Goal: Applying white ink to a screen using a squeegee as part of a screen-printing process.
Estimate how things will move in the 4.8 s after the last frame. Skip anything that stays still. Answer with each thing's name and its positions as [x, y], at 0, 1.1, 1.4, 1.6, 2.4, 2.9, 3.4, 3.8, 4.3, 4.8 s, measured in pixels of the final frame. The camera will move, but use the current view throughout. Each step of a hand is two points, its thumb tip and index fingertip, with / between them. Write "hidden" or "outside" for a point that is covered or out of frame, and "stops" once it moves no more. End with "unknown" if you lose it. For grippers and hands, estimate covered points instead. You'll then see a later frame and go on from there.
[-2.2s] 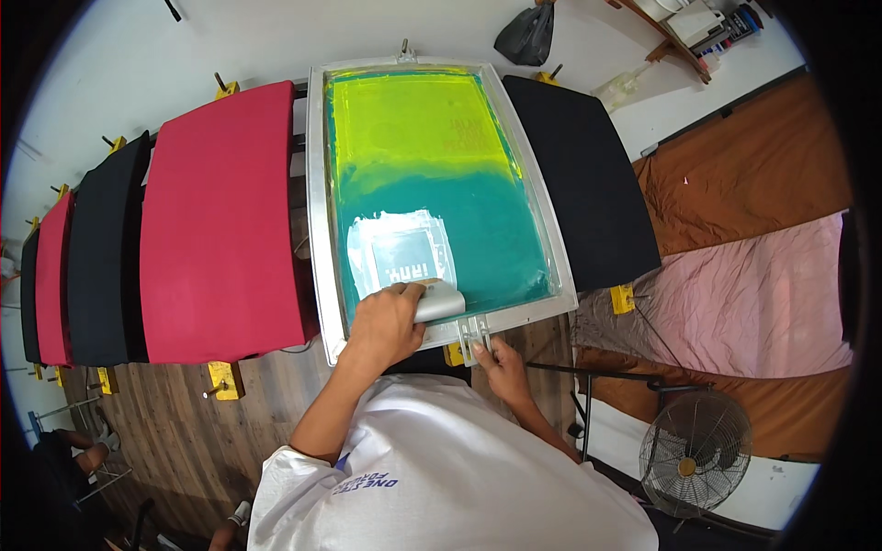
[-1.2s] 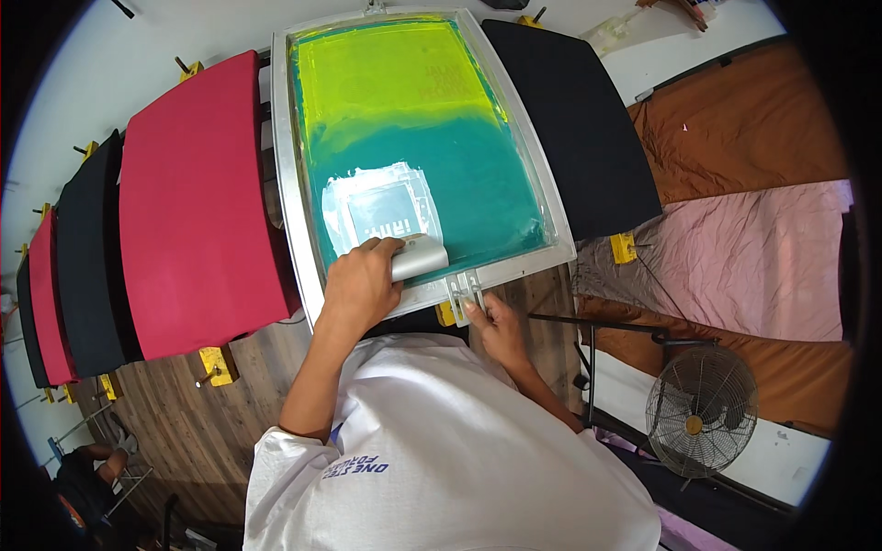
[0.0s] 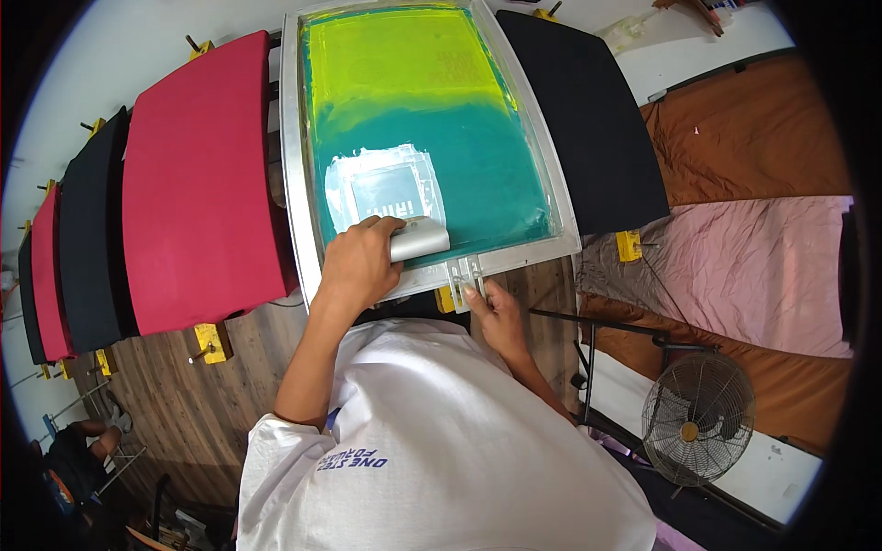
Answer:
metal-handled squeegee: [413, 240] [416, 246] [406, 252] [405, 251] [393, 264] [386, 211] [400, 216] [412, 258] [373, 213] [405, 184]
left hand: [391, 263]/[398, 228] [388, 266]/[399, 236] [390, 280]/[394, 238] [387, 273]/[392, 234] [379, 275]/[385, 244] [367, 225]/[379, 196] [377, 237]/[391, 204] [387, 281]/[402, 239] [356, 232]/[367, 198] [382, 205]/[393, 184]
right hand: [467, 289]/[476, 300] [452, 278]/[462, 253] [433, 265]/[411, 235] [429, 259]/[409, 232] [417, 264]/[400, 243] [408, 210]/[391, 192] [420, 219]/[403, 206] [437, 262]/[413, 235] [401, 212]/[382, 199] [432, 192]/[413, 179]

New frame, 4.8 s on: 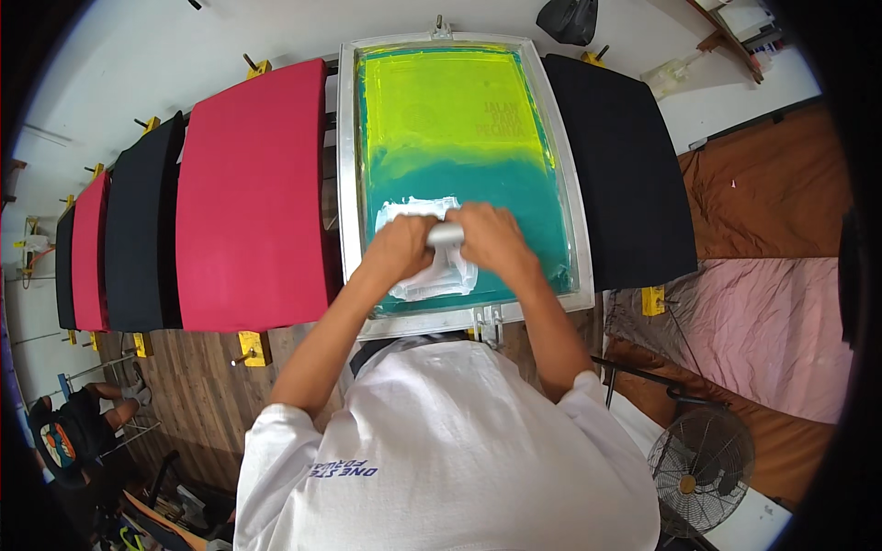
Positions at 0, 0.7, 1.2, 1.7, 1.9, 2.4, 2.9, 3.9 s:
metal-handled squeegee: [445, 234] [452, 265] [447, 303] [444, 248] [445, 295] [430, 251] [437, 255] [432, 260]
left hand: [423, 251]/[434, 233] [427, 280]/[440, 263] [423, 320]/[437, 292] [420, 264]/[434, 239] [421, 315]/[437, 282] [408, 270]/[424, 238] [414, 270]/[431, 248] [408, 282]/[422, 250]
right hand: [469, 243]/[453, 229] [471, 271]/[458, 257] [473, 317]/[452, 289] [466, 252]/[451, 236] [472, 302]/[454, 282] [456, 253]/[443, 238] [467, 258]/[451, 245] [458, 270]/[440, 250]

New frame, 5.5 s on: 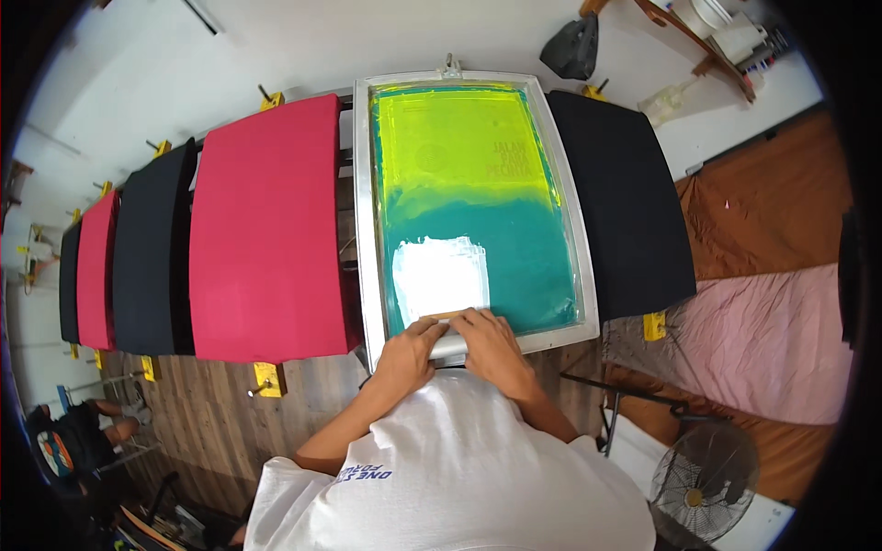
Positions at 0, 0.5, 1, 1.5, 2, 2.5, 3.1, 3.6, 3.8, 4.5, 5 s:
metal-handled squeegee: [448, 337] [440, 301] [435, 282] [450, 329] [455, 315] [448, 282] [443, 309] [442, 302] [443, 313] [444, 315] [449, 329]
left hand: [425, 357]/[444, 323] [419, 319]/[439, 287] [419, 300]/[438, 270] [427, 346]/[444, 314] [433, 338]/[447, 303] [424, 304]/[435, 274] [420, 332]/[435, 294] [415, 334]/[433, 295] [415, 343]/[434, 302] [417, 348]/[435, 308] [421, 358]/[437, 319]
right hand: [472, 343]/[454, 322] [466, 305]/[452, 286] [464, 289]/[449, 271] [478, 334]/[456, 314] [480, 328]/[462, 300] [473, 301]/[452, 275] [463, 318]/[445, 295] [458, 315]/[446, 300] [458, 322]/[447, 306] [468, 328]/[448, 308] [467, 341]/[449, 321]

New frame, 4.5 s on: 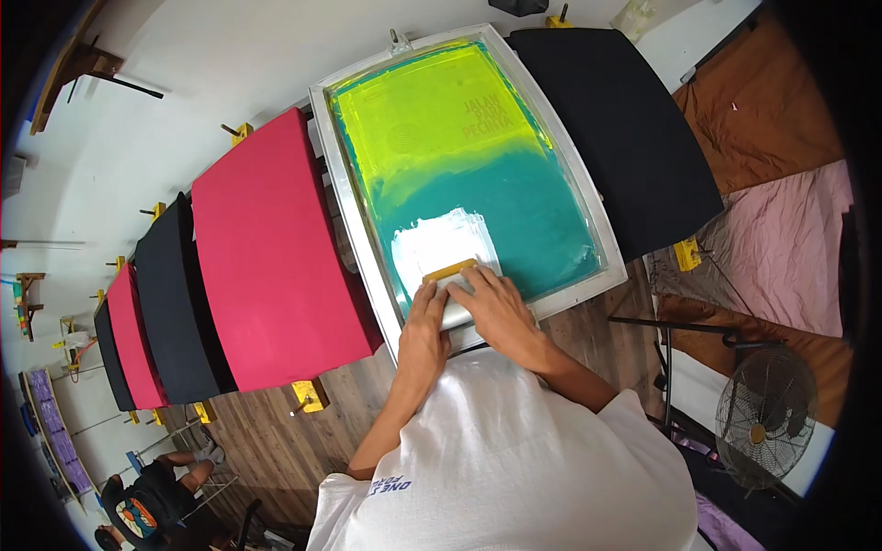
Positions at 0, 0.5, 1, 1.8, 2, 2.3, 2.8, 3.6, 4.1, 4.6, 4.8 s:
metal-handled squeegee: [455, 295] [463, 308] [464, 318] [466, 315] [468, 315] [462, 290] [456, 277] [461, 279] [456, 239] [481, 310] [473, 276]
left hand: [435, 334]/[443, 290] [443, 343]/[449, 301] [443, 349]/[451, 307] [447, 344]/[454, 306] [450, 349]/[458, 309] [441, 313]/[448, 278] [435, 297]/[447, 265] [444, 309]/[450, 271] [437, 263]/[443, 244] [461, 329]/[466, 298] [449, 300]/[455, 277]
right hand: [482, 303]/[457, 286] [485, 316]/[462, 300] [488, 323]/[463, 305] [495, 323]/[468, 304] [498, 322]/[470, 305] [491, 287]/[461, 273] [485, 279]/[460, 263] [492, 286]/[463, 267] [482, 239]/[455, 229] [505, 311]/[477, 291] [494, 278]/[470, 265]

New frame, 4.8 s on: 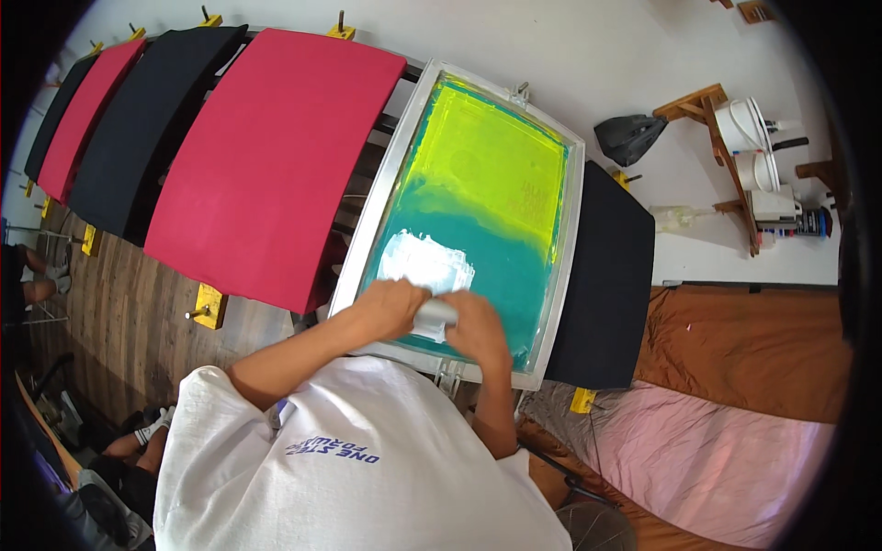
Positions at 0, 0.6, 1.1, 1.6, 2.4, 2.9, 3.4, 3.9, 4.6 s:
metal-handled squeegee: [436, 310] [424, 339] [436, 282] [422, 339] [399, 318] [452, 268] [429, 340] [430, 281] [428, 298]
left hand: [403, 314]/[420, 300] [396, 337]/[417, 323] [407, 282]/[429, 270] [392, 342]/[416, 325] [373, 325]/[400, 303] [424, 270]/[445, 261] [403, 338]/[423, 325] [400, 280]/[426, 269] [407, 306]/[430, 288]
right hand: [450, 323]/[439, 299] [442, 351]/[432, 323] [454, 298]/[442, 273] [443, 351]/[430, 324] [424, 333]/[413, 309] [471, 288]/[458, 267] [450, 352]/[439, 327] [453, 294]/[441, 273] [447, 320]/[439, 299]

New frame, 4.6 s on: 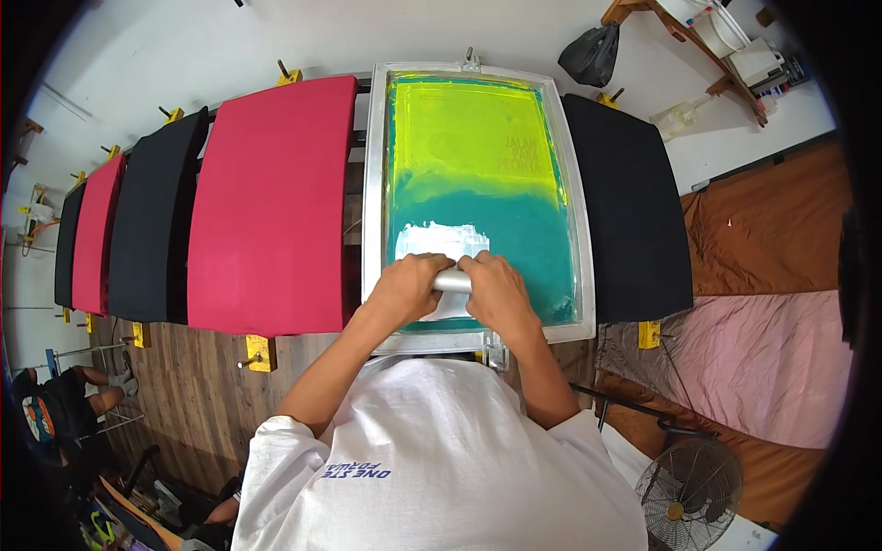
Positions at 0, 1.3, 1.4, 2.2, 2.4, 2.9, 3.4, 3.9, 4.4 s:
metal-handled squeegee: [451, 280] [447, 303] [443, 291] [462, 267] [462, 289] [451, 272] [463, 307] [450, 271] [449, 316]
left hand: [432, 293]/[449, 270] [416, 320]/[444, 284] [413, 309]/[439, 273] [438, 275]/[452, 255] [443, 295]/[461, 275] [427, 292]/[438, 263] [439, 324]/[452, 294] [420, 292]/[441, 261] [419, 328]/[439, 300]
right hand: [476, 294]/[461, 277] [470, 314]/[455, 294] [467, 302]/[451, 282] [483, 275]/[464, 255] [483, 306]/[469, 276] [474, 276]/[449, 262] [489, 322]/[468, 300] [474, 278]/[454, 260] [476, 326]/[454, 300]

